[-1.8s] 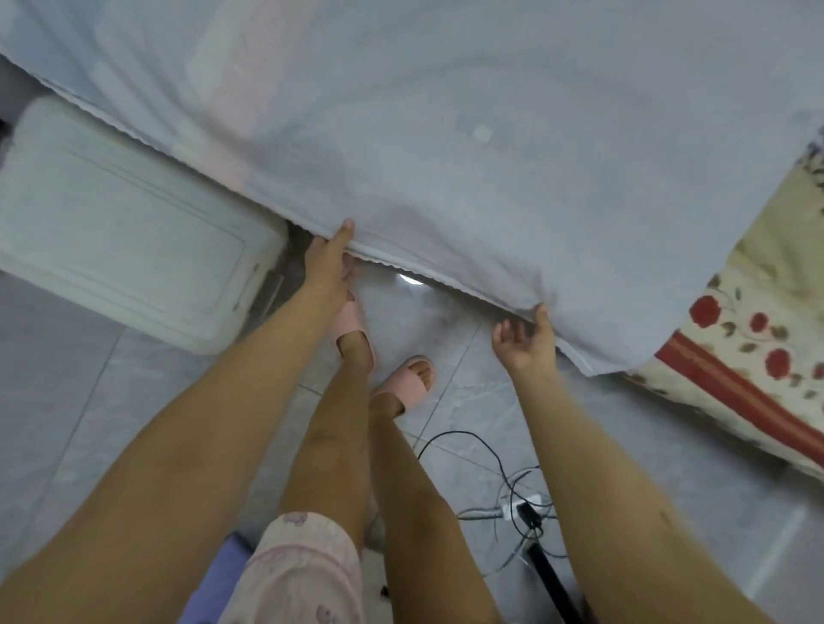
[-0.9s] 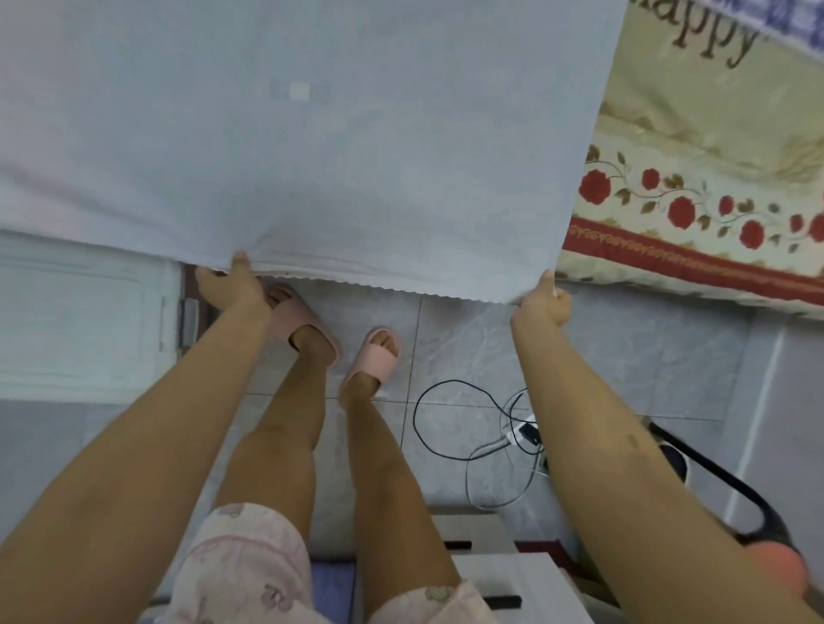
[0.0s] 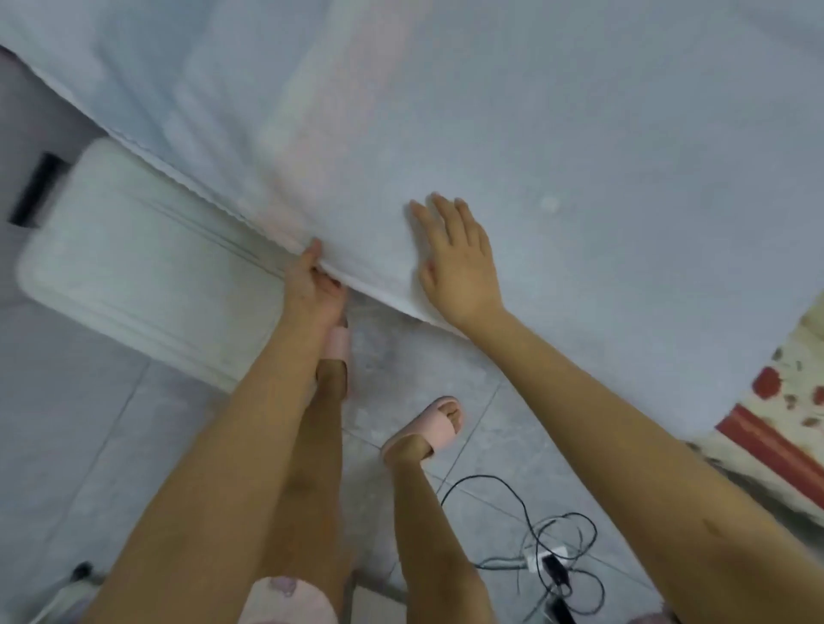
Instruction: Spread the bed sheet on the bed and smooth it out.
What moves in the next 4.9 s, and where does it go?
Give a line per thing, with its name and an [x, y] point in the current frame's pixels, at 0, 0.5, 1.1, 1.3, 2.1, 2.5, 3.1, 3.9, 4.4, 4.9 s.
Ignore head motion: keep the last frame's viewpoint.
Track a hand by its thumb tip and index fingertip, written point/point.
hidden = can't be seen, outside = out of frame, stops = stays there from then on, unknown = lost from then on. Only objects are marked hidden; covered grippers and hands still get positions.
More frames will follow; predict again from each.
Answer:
pale blue striped bed sheet: [502, 142] outside outside outside outside outside outside outside outside outside
left hand: [330, 244]/[333, 233] [155, 165]/[111, 129] [82, 100]/[73, 104] [61, 107]/[42, 117] [26, 77]/[27, 87] outside outside outside outside outside
right hand: [432, 267]/[420, 208] [211, 92]/[209, 23] [189, 97]/[202, 18] [185, 93]/[199, 17] [190, 97]/[205, 18] outside outside outside outside outside

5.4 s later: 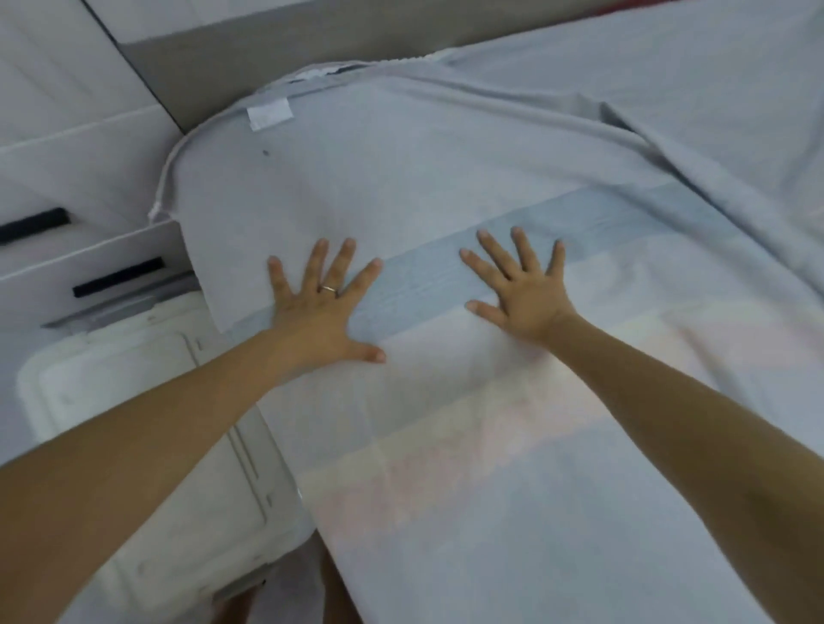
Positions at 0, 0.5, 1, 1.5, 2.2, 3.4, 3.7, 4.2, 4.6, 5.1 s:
pale blue striped bed sheet: [541, 296] [538, 285] [515, 268] [518, 265] [512, 266] [588, 399] [608, 518] outside outside outside
left hand: [387, 353]/[375, 254] [313, 141]/[317, 85] [321, 69]/[319, 65] [321, 87]/[344, 89] [315, 60]/[333, 46] [426, 520]/[446, 449] outside/[487, 622] outside outside outside
right hand: [466, 303]/[465, 250] [480, 250]/[504, 212] [494, 249]/[512, 214] [494, 249]/[510, 213] [495, 249]/[512, 215] [517, 487]/[538, 441] outside outside outside outside

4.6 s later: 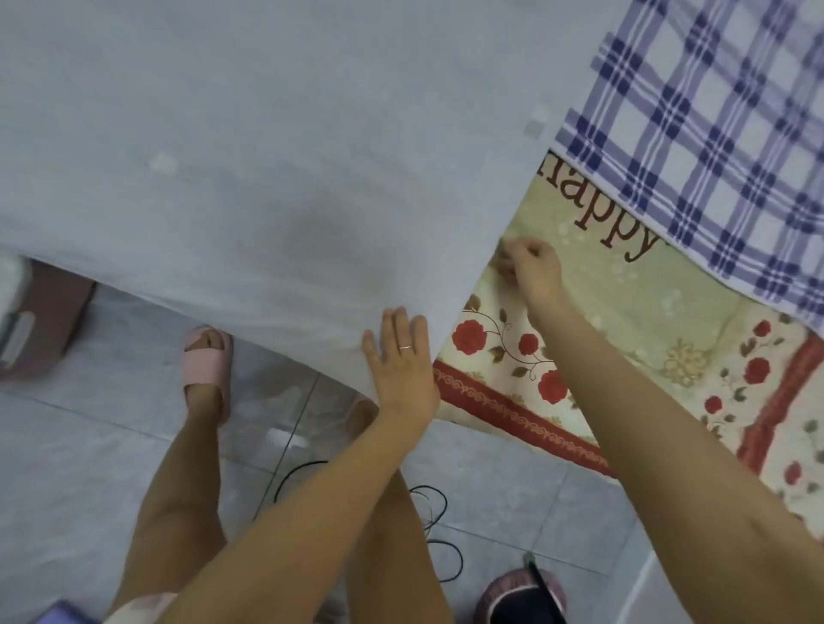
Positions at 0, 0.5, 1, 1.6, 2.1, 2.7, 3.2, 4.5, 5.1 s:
pale blue striped bed sheet: [283, 154] [308, 158] [351, 190] [344, 181] [181, 30] outside outside outside outside
left hand: [423, 380]/[414, 318] [416, 370]/[415, 363] [467, 394]/[476, 398] [367, 312]/[358, 260] outside outside outside outside outside
right hand: [501, 239]/[500, 245] [531, 195]/[521, 193] [582, 207]/[576, 214] [453, 267]/[464, 225] [108, 138]/[122, 92] outside outside outside outside

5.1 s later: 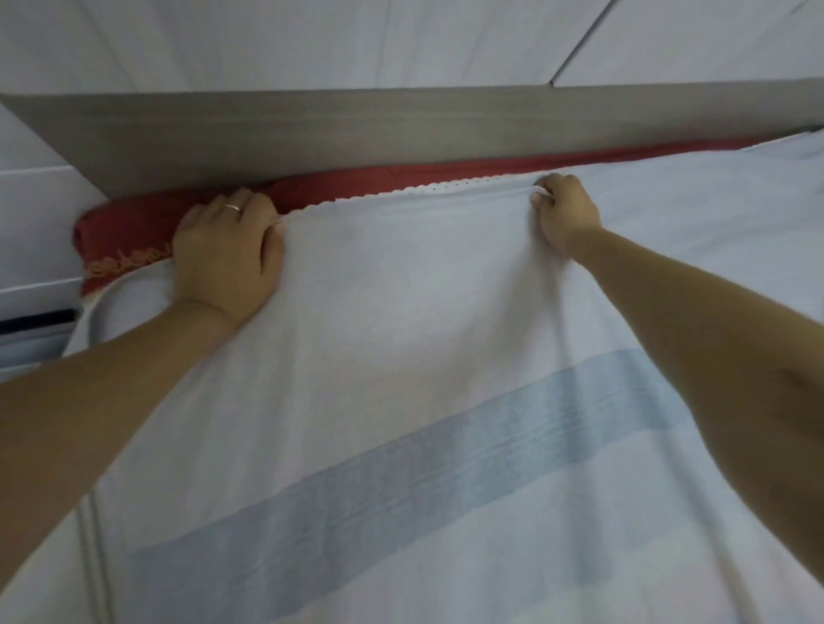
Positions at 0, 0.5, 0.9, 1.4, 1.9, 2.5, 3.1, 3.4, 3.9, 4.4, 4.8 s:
pale blue striped bed sheet: [476, 386] [481, 373] [469, 366] [482, 366] [506, 368] [507, 393] [548, 555] [567, 594] outside outside outside
left hand: [270, 224]/[257, 225] [271, 227]/[258, 226] [274, 223]/[263, 223] [268, 226]/[258, 223] [272, 233]/[260, 223] [267, 220]/[258, 220] [394, 517]/[400, 440] [394, 513]/[406, 444] outside outside outside
right hand: [536, 191]/[534, 194] [528, 177]/[528, 188] [511, 167]/[536, 176] [597, 218]/[593, 212] [568, 172]/[570, 177] [373, 390]/[366, 328] outside/[559, 559] [642, 580]/[678, 537] outside outside outside

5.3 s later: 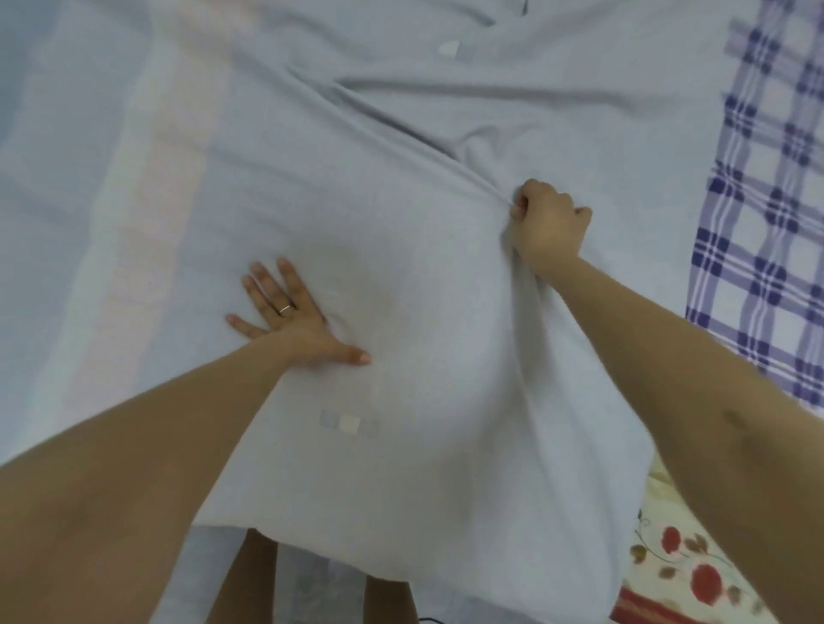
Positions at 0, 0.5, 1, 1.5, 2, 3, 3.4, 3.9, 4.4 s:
pale blue striped bed sheet: [373, 257] [385, 273] [439, 228] [461, 195] [470, 197] [470, 165] [468, 161] [454, 176] [380, 229]
left hand: [378, 364]/[274, 259] [384, 362]/[280, 262] [459, 271]/[373, 204] [500, 270]/[378, 198] [504, 266]/[381, 198] [515, 258]/[378, 198] [515, 253]/[377, 196] [503, 264]/[380, 195] [408, 269]/[383, 219]
right hand: [534, 205]/[523, 204] [577, 285]/[599, 244] [647, 218]/[676, 205] [664, 183]/[659, 188] [700, 185]/[690, 182] [738, 150]/[733, 136] [520, 231]/[498, 202] [495, 208]/[481, 170] [451, 208]/[461, 161]

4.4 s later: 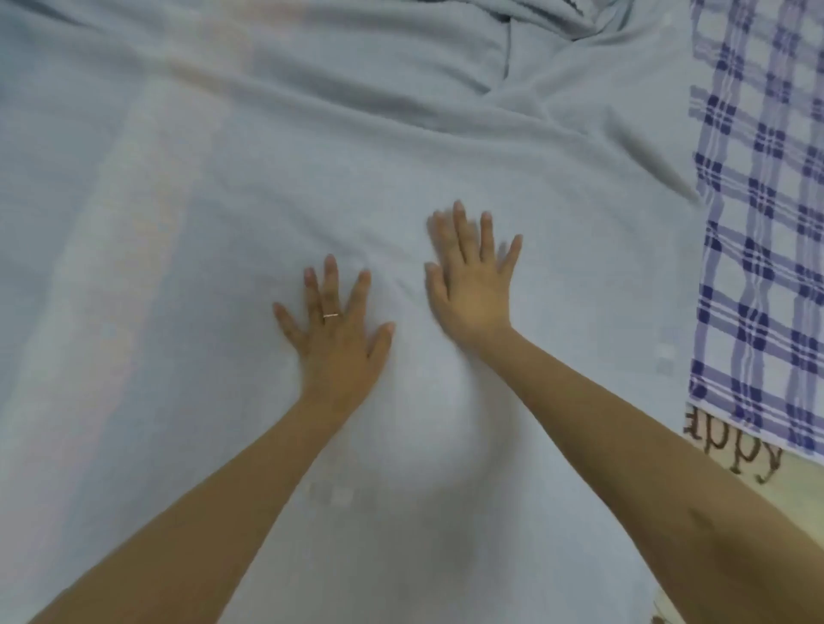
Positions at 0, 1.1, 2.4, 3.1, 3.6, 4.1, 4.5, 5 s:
pale blue striped bed sheet: [360, 283] outside outside outside outside outside outside outside
left hand: [390, 324]/[363, 272] outside outside outside outside outside outside outside
right hand: [433, 260]/[441, 214] outside outside outside outside outside outside outside

